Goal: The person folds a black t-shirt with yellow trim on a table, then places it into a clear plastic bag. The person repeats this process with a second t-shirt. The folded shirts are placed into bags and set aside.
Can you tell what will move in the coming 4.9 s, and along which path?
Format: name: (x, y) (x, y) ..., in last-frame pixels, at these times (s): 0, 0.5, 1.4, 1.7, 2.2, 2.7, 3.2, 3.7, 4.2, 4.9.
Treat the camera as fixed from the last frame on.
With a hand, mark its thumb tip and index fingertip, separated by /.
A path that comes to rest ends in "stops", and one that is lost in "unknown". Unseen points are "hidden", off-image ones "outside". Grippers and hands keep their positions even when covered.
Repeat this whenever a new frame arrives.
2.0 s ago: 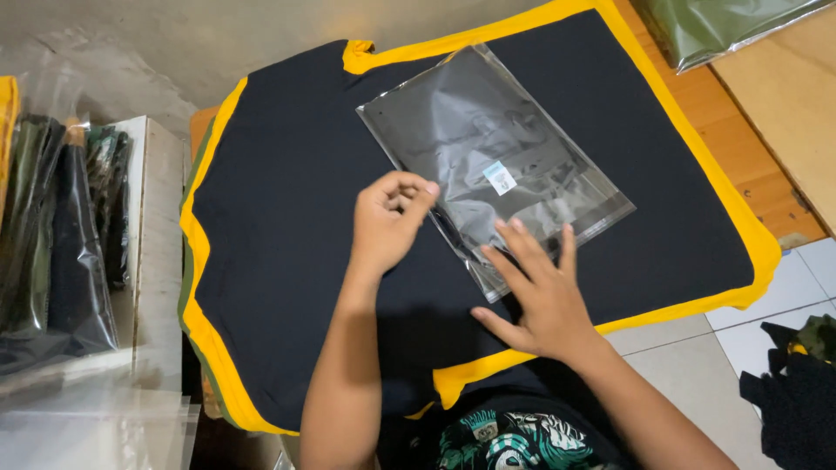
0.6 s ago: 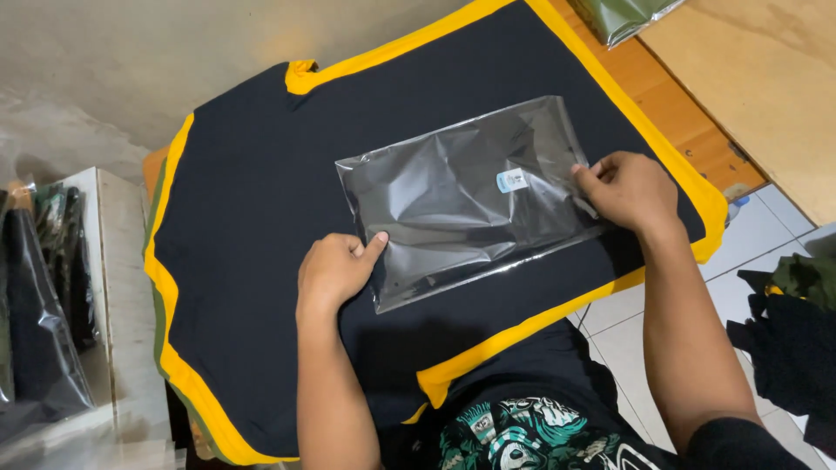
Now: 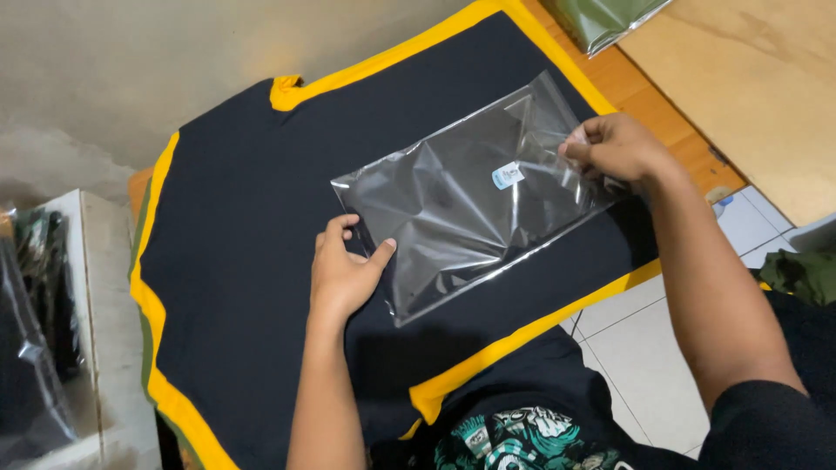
black t-shirt in clear plastic bag: (470, 198) (571, 77) outside outside outside outside outside outside stops
left hand: (388, 249)/(353, 225) (493, 136)/(474, 125) (581, 2)/outside outside outside (584, 4)/outside (504, 209)/(469, 158) (490, 201)/(453, 158) (324, 236)/(279, 216) (263, 394)/(232, 376)
right hand: (566, 148)/(568, 150) outside outside outside outside outside outside (444, 134)/(448, 74) (510, 178)/(508, 137) (633, 226)/(647, 195)

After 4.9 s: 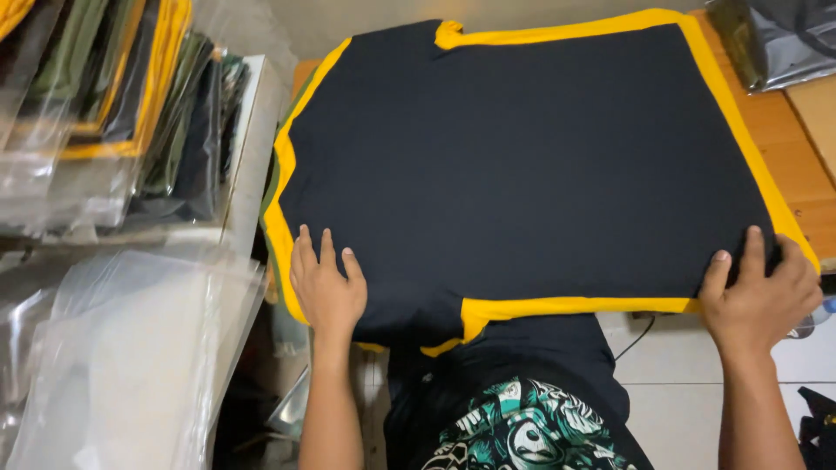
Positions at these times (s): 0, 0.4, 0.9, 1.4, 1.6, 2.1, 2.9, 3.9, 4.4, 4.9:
black t-shirt: (516, 170) (516, 170) (512, 162) (519, 164) (521, 165) (517, 165) (515, 139) (503, 142) (507, 135) (507, 134)
left hand: (345, 252)/(326, 230) (328, 291)/(295, 274) (335, 304)/(327, 323) (333, 311)/(323, 319) (345, 329)/(322, 360) (335, 328)/(329, 355) (304, 180)/(310, 197) (329, 120)/(326, 118) (311, 179)/(301, 167) (282, 209)/(286, 192)
right hand: (726, 255)/(754, 230) (749, 266)/(781, 248) (760, 270)/(769, 282) (793, 265)/(814, 249) (790, 264)/(780, 253) (774, 268)/(784, 241) (771, 202)/(766, 180) (721, 144)/(731, 140) (736, 141)/(759, 138) (759, 161)/(756, 153)

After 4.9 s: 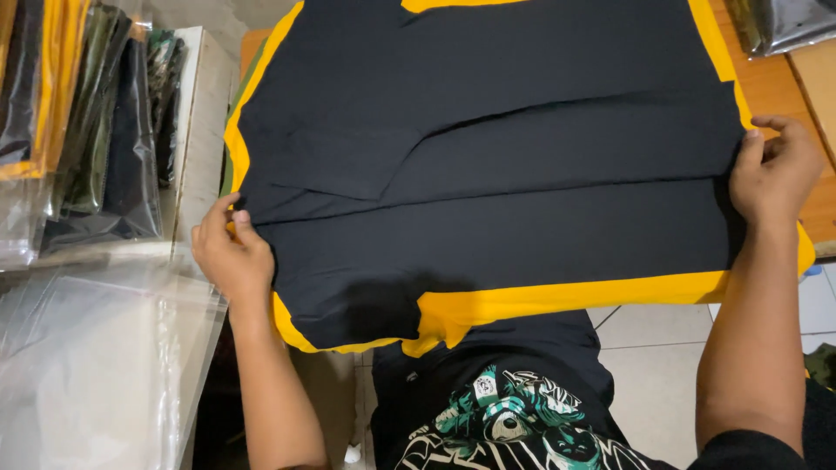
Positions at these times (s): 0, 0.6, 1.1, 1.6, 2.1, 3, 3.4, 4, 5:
black t-shirt: (486, 104) (489, 104) (487, 105) (480, 105) (480, 106) (470, 105) (466, 108) (465, 108) (490, 106)
left hand: (236, 216)/(238, 197) (239, 224)/(247, 218) (438, 163)/(445, 150) (542, 178)/(523, 128) (441, 209)/(419, 165) (294, 216)/(263, 187) (291, 217)/(260, 183) (291, 217)/(259, 181) (296, 124)/(280, 100)
right hand: (757, 132)/(754, 122) (754, 133)/(748, 129) (661, 121)/(669, 107) (649, 115)/(663, 81) (649, 114)/(668, 81) (430, 219)/(409, 175) (369, 212)/(365, 189) (331, 105)/(334, 68) (381, 78)/(386, 46)

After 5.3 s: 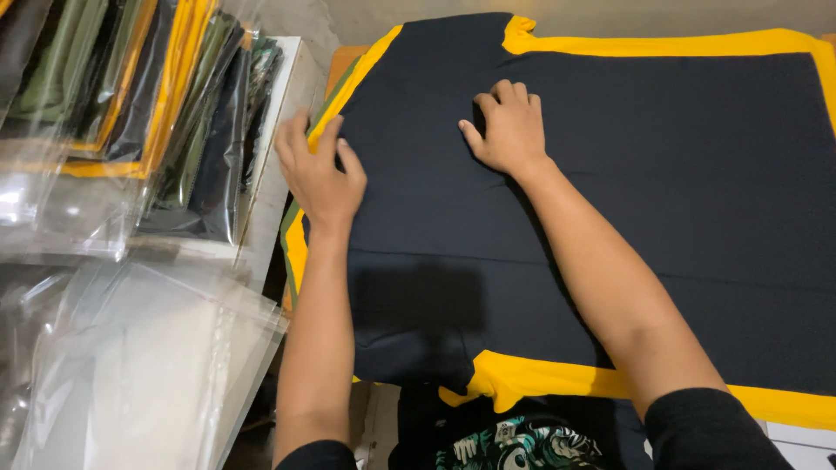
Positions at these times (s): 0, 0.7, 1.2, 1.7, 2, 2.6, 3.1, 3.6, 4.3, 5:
left hand: (335, 142)/(341, 118) (352, 153)/(359, 141) (369, 187)/(355, 136) (404, 180)/(398, 156) (406, 183)/(389, 153) (377, 156)/(357, 140) (362, 159)/(361, 160) (355, 159)/(358, 160) (465, 183)/(439, 137) (461, 169)/(444, 115)
right hand: (461, 123)/(479, 102) (455, 196)/(452, 187) (472, 221)/(465, 216) (462, 222)/(466, 179) (527, 216)/(530, 168) (825, 187)/outside outside outside (692, 198)/(710, 152) (772, 179)/(818, 144)

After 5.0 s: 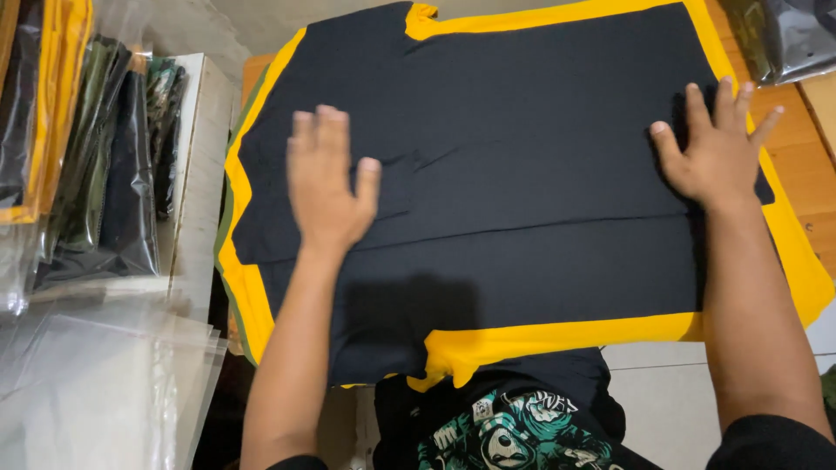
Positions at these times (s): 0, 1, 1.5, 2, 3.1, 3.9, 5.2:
left hand: (372, 163)/(342, 112) (422, 190)/(404, 149) (314, 165)/(297, 139) (353, 171)/(348, 149) (308, 77)/(303, 73) (310, 74)/(282, 62) (298, 76)/(291, 66)
right hand: (657, 126)/(691, 88) (607, 32)/(627, 6) (645, 20)/(640, 8) (649, 24)/(647, 11) (657, 21)/(654, 8) (670, 22)/(666, 12) (674, 17)/(671, 5)

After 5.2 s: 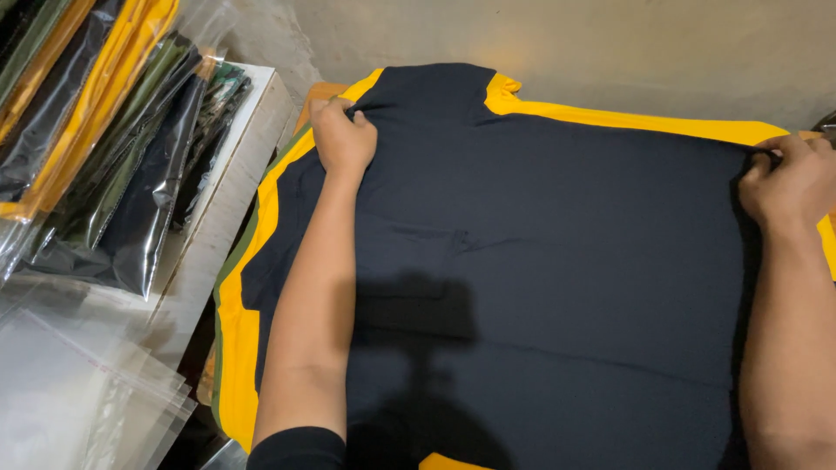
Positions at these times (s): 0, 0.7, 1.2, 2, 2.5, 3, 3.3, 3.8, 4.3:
black t-shirt: (533, 228) (542, 232) (535, 239) (531, 251) (537, 258) stops
left hand: (356, 115)/(352, 104) (328, 118)/(321, 116) (305, 195)/(303, 192) (294, 233)/(297, 227) (291, 229)/(296, 226) (298, 234)/(300, 225) (322, 194)/(324, 161) (342, 204)/(298, 162) (345, 198)/(339, 174)
right hand: (762, 158)/(762, 145) (813, 190)/(815, 175) (831, 211)/(825, 203) (808, 249)/(797, 243) (820, 268)/(808, 262) (811, 292)/(794, 282) (742, 265)/(743, 236) (684, 257)/(719, 222) (489, 234)/(498, 228)

